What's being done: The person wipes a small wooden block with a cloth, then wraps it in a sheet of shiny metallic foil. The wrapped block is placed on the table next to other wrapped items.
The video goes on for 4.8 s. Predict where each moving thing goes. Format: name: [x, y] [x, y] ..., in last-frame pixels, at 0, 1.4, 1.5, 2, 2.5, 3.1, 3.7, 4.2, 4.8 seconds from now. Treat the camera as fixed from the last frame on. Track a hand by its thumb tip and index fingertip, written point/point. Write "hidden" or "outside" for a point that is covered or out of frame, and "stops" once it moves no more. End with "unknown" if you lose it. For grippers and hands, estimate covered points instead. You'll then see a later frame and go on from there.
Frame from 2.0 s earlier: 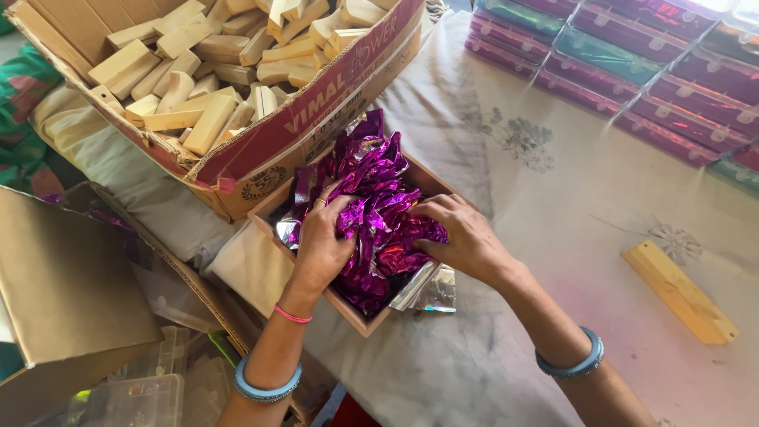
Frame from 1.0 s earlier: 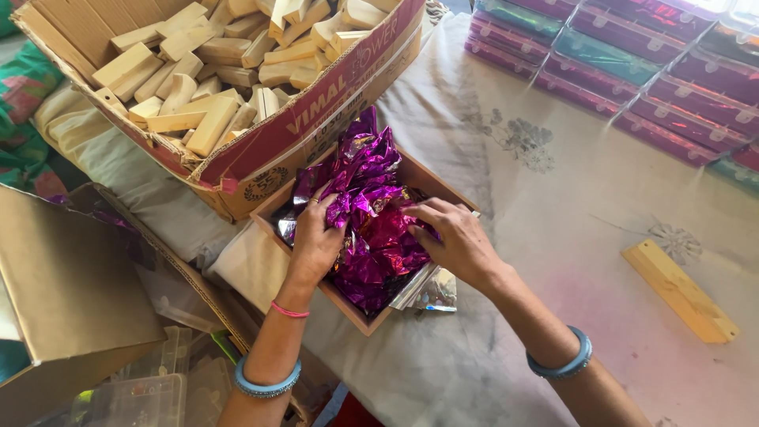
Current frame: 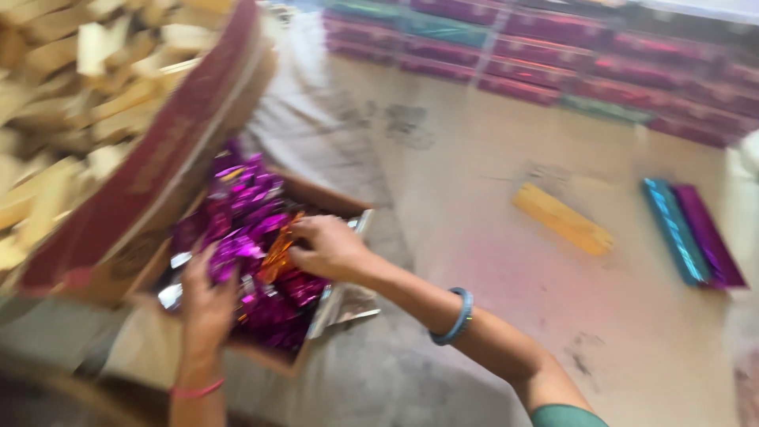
orange and silver foil sheet: [279, 251] [298, 224] [313, 214] [436, 200] [506, 247] [512, 272] [503, 278] [503, 270] [500, 279]
bunch of crumpled purple foil: [247, 243] [246, 247] [247, 244] [275, 246] [282, 256] stops
left hand: [238, 261]/[228, 238] [218, 254]/[204, 228] [235, 254]/[218, 224] [308, 298]/[285, 248] [498, 317]/[493, 280] [496, 255]/[498, 244] [492, 255]/[497, 245] [498, 280]/[481, 269] [464, 301]/[461, 298]
right hand: [291, 252]/[291, 239] [338, 203]/[342, 203] [356, 189]/[357, 188] [513, 186]/[509, 183] [574, 239]/[577, 236] [537, 356]/[520, 347] [499, 273]/[501, 240] [500, 278]/[507, 240] [494, 288]/[490, 255]

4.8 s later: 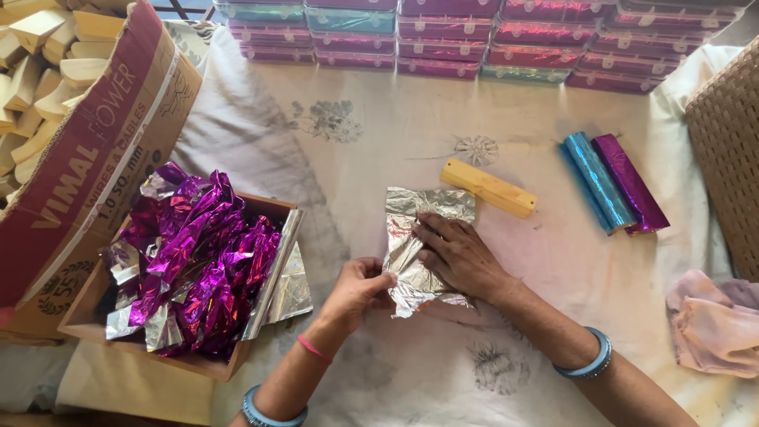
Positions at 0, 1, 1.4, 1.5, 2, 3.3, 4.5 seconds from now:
left hand: [395, 276]/[395, 273] [443, 235]/[448, 215] [448, 260]/[443, 212] [446, 263]/[441, 211] [371, 254]/[356, 214] [407, 217]/[402, 207] [396, 215]/[395, 217]
right hand: [420, 259]/[415, 228] [418, 357]/[393, 308] [440, 274]/[437, 250] [430, 249]/[427, 219] [400, 292]/[408, 233] stops

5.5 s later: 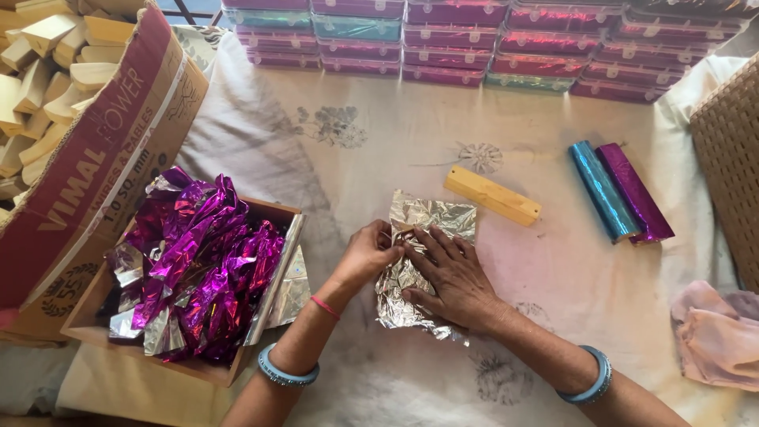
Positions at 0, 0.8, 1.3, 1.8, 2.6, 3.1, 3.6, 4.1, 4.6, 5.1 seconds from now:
orange and silver foil sheet: [427, 264] [427, 262] [425, 266] [434, 267] [425, 280] [418, 277] [421, 277] [423, 273] [427, 280] [426, 273]
pale pink cloth: [717, 334] [717, 334] [717, 334] outside [454, 218] [441, 221] [428, 261] [422, 315] [601, 338] [669, 344]
left hand: [403, 244]/[396, 235] [434, 239]/[441, 223] [440, 271]/[442, 244] [470, 293]/[464, 237] [458, 358]/[463, 314] [455, 385]/[465, 344] [429, 219]/[440, 216] [438, 249]/[445, 227] [450, 279]/[448, 228] [450, 278]/[450, 227]
right hand: [403, 293]/[406, 242] [409, 295]/[406, 259] [422, 412]/[391, 369] [696, 313]/[723, 287] [416, 236]/[406, 215] [401, 245]/[384, 222] [389, 297]/[369, 270] [402, 368]/[364, 344] [575, 337]/[566, 303] [477, 253]/[475, 231]

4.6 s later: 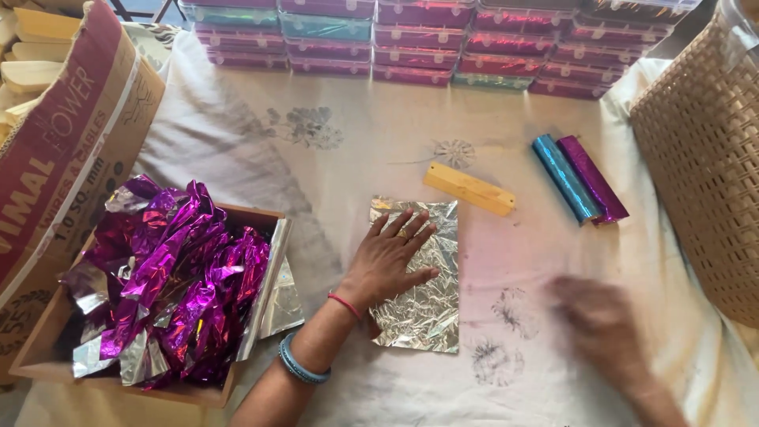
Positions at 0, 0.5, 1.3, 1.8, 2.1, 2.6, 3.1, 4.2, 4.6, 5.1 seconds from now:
orange and silver foil sheet: [415, 275] [413, 269] [413, 261] [413, 273] [417, 270] [421, 277] [421, 268] [421, 265] stops
small wooden block with two holes: [470, 190] [470, 190] [454, 180] [414, 206] [420, 196] [413, 215] [418, 217] [418, 220] stops
pale pink cloth: [584, 314] [645, 313] stops
left hand: [438, 273]/[432, 223] [437, 272]/[434, 222] [436, 278]/[432, 224] [434, 281]/[421, 229] [433, 275]/[422, 246] [439, 301]/[442, 250] [433, 309]/[433, 273] stops
right hand: [555, 318]/[546, 287] [460, 245]/[457, 225] [464, 202]/[464, 168] [420, 218]/[415, 190] [425, 214]/[424, 185] [425, 232]/[418, 200] [430, 232]/[422, 201] [422, 232]/[411, 201] [424, 230]/[410, 200] [451, 196]/[448, 182]

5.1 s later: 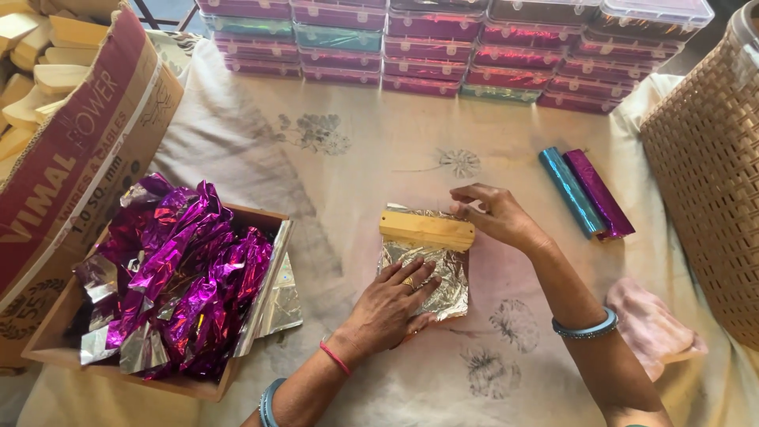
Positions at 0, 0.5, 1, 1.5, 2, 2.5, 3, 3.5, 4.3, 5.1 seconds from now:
small wooden block with two holes: [427, 230] [427, 228] [430, 223] [424, 231] [423, 241] [425, 242] [427, 245] [427, 244] [423, 244] [435, 246]
left hand: [432, 315]/[437, 279] [425, 277]/[421, 259] [412, 233]/[413, 210] [419, 299]/[424, 262] [418, 308]/[420, 277] [420, 307]/[421, 277] [420, 309]/[420, 278] [420, 307]/[421, 277] [417, 306]/[419, 268] [422, 248]/[429, 227]
right hand: [455, 204]/[454, 190] [442, 231]/[446, 210] [444, 232]/[441, 210] [440, 247]/[435, 214] [438, 258]/[436, 225] [436, 254]/[441, 228] [443, 223]/[446, 208] [448, 227]/[444, 218] [443, 257]/[443, 241] [450, 256]/[446, 239]

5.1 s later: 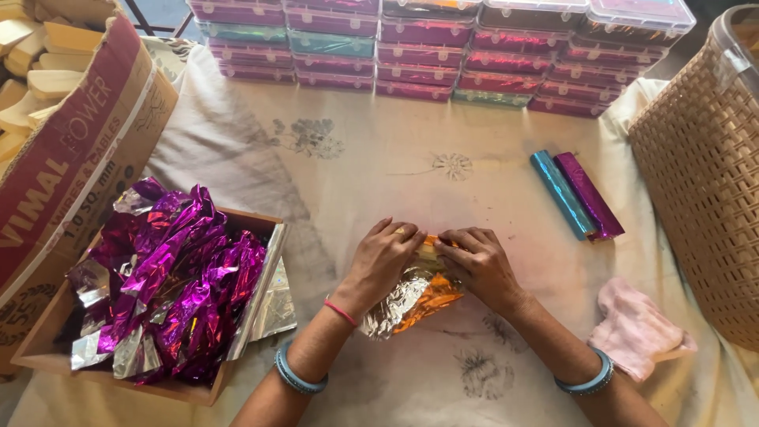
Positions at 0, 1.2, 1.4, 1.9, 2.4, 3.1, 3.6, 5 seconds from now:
orange and silver foil sheet: [417, 285] [418, 285] [419, 286] [417, 286] [417, 272] [417, 268] [415, 255] [429, 266]
small wooden block with two holes: [427, 250] [426, 253] [425, 256] [418, 254] [419, 237] [419, 235] [417, 237] [431, 243]
left hand: [414, 253]/[421, 231] [407, 259]/[422, 237] [406, 262]/[421, 240] [458, 339]/[450, 306] [461, 348]/[457, 301] [462, 347]/[457, 302] [444, 294]/[440, 281] [418, 253]/[422, 227]
right hand: [441, 260]/[437, 243] [440, 249]/[434, 235] [441, 251]/[432, 236] [439, 259]/[431, 240] [437, 247]/[436, 223] [437, 252]/[440, 224] [437, 255]/[440, 228] [439, 250]/[442, 221]

